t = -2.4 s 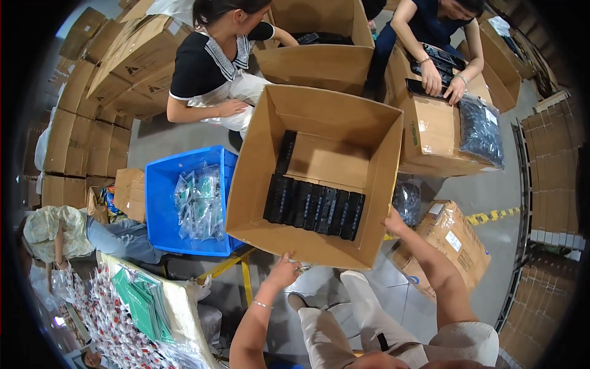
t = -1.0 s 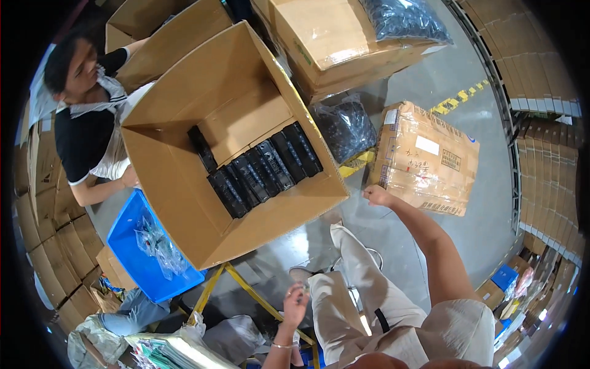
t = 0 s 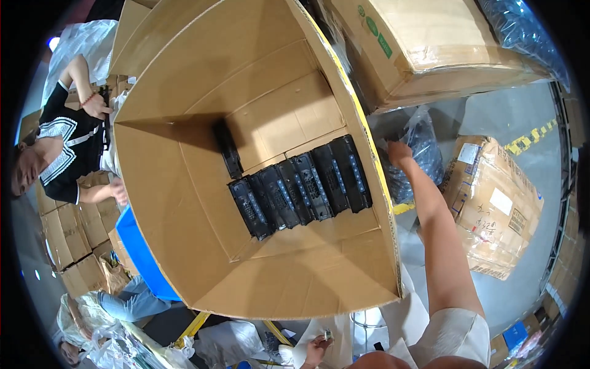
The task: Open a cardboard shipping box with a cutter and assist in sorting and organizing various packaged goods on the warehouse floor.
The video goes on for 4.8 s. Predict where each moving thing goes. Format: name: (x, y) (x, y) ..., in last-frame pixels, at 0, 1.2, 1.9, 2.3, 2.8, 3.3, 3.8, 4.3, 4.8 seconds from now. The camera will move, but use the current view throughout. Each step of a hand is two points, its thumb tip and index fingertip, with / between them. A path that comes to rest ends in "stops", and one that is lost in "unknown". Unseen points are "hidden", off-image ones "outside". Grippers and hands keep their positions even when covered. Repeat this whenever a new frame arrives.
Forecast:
small metal cutter: (326, 336) (280, 351) outside outside outside outside outside outside outside
clear bag of small dark parts: (413, 159) hidden hidden hidden hidden hidden outside (216, 362) (207, 341)
left hand: (329, 341)/(330, 339) (284, 358)/(279, 351) outside outside outside outside outside outside outside

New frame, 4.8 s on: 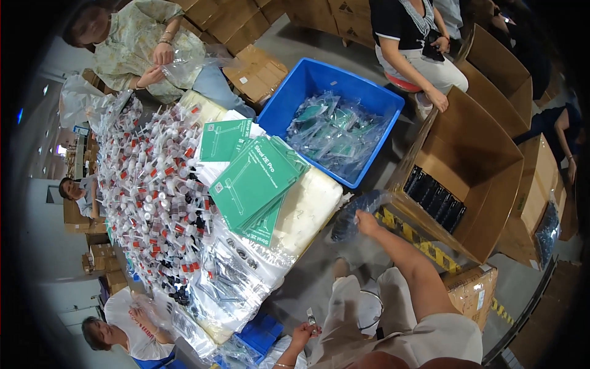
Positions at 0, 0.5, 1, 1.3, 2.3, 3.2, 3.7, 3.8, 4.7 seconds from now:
small metal cutter: (311, 318) (318, 321) (327, 309) (331, 309) (357, 220) (351, 289) (339, 297) (335, 302) (373, 281)
clear bag of small dark parts: (355, 215) (365, 200) (368, 216) (374, 237) (415, 266) (399, 267) (372, 257) (373, 258) (433, 261)
left hand: (314, 325)/(316, 328) (321, 329)/(324, 332) (329, 320)/(332, 322) (333, 320)/(336, 320) (361, 234)/(358, 224) (354, 296)/(352, 291) (339, 309)/(341, 307) (336, 310)/(338, 307) (383, 283)/(378, 285)
right hand: (358, 220)/(358, 217) (369, 201)/(368, 197) (375, 227)/(374, 223) (377, 251)/(376, 247) (423, 284)/(422, 286) (402, 287)/(404, 288) (380, 273)/(381, 274) (381, 274)/(382, 274) (441, 280)/(441, 280)

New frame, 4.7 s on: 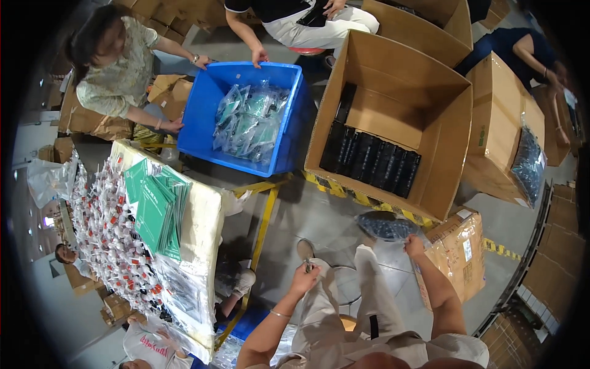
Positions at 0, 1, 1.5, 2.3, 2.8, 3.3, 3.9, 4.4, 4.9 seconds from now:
small metal cutter: (308, 267) (319, 264) (269, 251) (119, 165) (121, 194) (217, 290) hidden hidden hidden
clear bag of small dark parts: (387, 226) (412, 217) stops
blue plastic bin of bagged green kits: (242, 118) (242, 118) (216, 96) (196, 63) (214, 60) (304, 117) (359, 177) (359, 181) (357, 224)
left hand: (319, 267)/(316, 270) (330, 267)/(328, 270) (277, 248)/(276, 249) (121, 153)/(132, 159) (119, 173)/(130, 179) (234, 281)/(233, 280) (294, 318)/(288, 313) (288, 318)/(282, 316) (275, 359)/(269, 356)
right hand: (407, 242)/(407, 242) (378, 247)/(377, 249) (243, 80)/(275, 79) (216, 17)/(227, 16) outside (515, 152)/(512, 146) (464, 295)/(475, 280) (520, 211)/(532, 196) (504, 279)/(514, 260)

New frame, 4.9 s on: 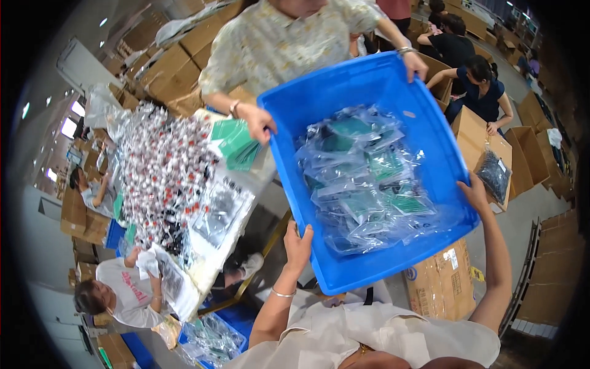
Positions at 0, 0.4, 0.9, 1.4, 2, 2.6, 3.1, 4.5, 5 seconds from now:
small metal cutter: hidden (282, 263) (333, 316) (317, 313) (329, 283) (334, 280) hidden (360, 190) (356, 196)
clear bag of small dark parts: (405, 226) (405, 226) (405, 226) (405, 226) (405, 226) (405, 226) (405, 226) (421, 217) (415, 223)
blue plastic bin of bagged green kits: (367, 173) (353, 225) (348, 231) (337, 242) (343, 222) (344, 223) (346, 222) (353, 221) (353, 221)
left hand: (309, 226)/(303, 228) (291, 261)/(284, 264) (342, 311)/(339, 307) (328, 310)/(322, 303) (337, 282)/(336, 281) (338, 276)/(335, 279) (308, 264)/(307, 268) (366, 189)/(362, 185) (360, 195)/(356, 191)
right hand: (459, 183)/(462, 173) (459, 236)/(462, 227) (452, 204)/(456, 195) (413, 199)/(418, 193) (397, 193)/(402, 188) (388, 201)/(391, 197) (380, 250)/(390, 244) (418, 225)/(425, 222) (422, 216)/(432, 217)

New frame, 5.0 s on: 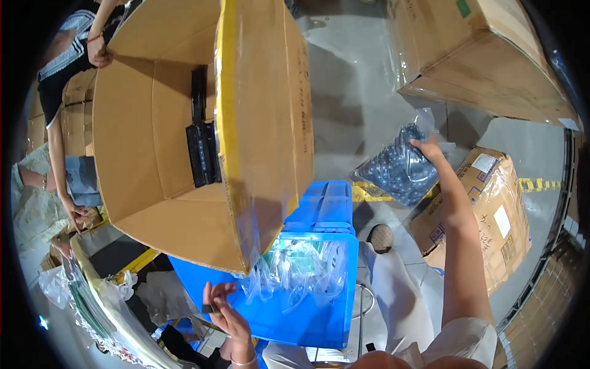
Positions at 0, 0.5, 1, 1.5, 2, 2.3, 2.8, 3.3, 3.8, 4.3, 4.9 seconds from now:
small metal cutter: (210, 309) (217, 346) (257, 348) (254, 356) (251, 364) outside outside outside outside hidden hidden
clear bag of small dark parts: (404, 166) (357, 85) (300, 31) stops
blue plastic bin of bagged green kits: (277, 281) (277, 281) (256, 277) (277, 257) (260, 269) (219, 325) stops
left hand: (217, 300)/(209, 282) (222, 342)/(224, 332) (257, 345)/(260, 340) (254, 311)/(257, 309) (250, 320)/(255, 317) outside/(247, 358) outside outside outside/(128, 368) (122, 347)/(121, 345) (127, 344)/(125, 346)
right hand: (411, 142)/(431, 131) (367, 64)/(373, 61) (384, 219)/(386, 202) (371, 255)/(374, 248) (374, 263)/(376, 249) outside/(266, 368) outside (177, 366)/(173, 365) stops

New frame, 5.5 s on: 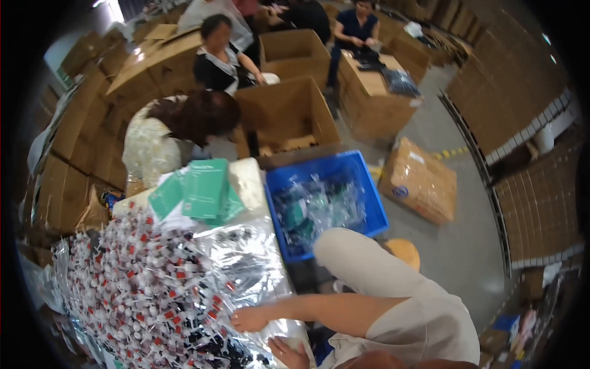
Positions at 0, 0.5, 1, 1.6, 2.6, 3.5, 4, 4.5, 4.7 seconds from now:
blue plastic bin of bagged green kits: (324, 205) (324, 205) (324, 205) (324, 205) (324, 205) (341, 204) (343, 184) (329, 211) (335, 207)
stool with round wooden seat: (401, 256) (401, 256) (404, 260) (374, 260) hidden hidden hidden hidden hidden
left hand: (297, 341)/(273, 338) (305, 334)/(275, 335) (299, 327)/(276, 325) (282, 342)/(275, 336) (296, 337)/(279, 337) (363, 298)/(354, 296) (469, 342)/(470, 367) (459, 340)/(440, 354) (445, 324)/(423, 335)
right hand: (248, 331)/(243, 327) (303, 304)/(297, 304) (378, 277)/(377, 273) (355, 268)/(356, 267) (343, 264)/(344, 267) (334, 244)/(335, 247) (334, 236)/(333, 239) stops

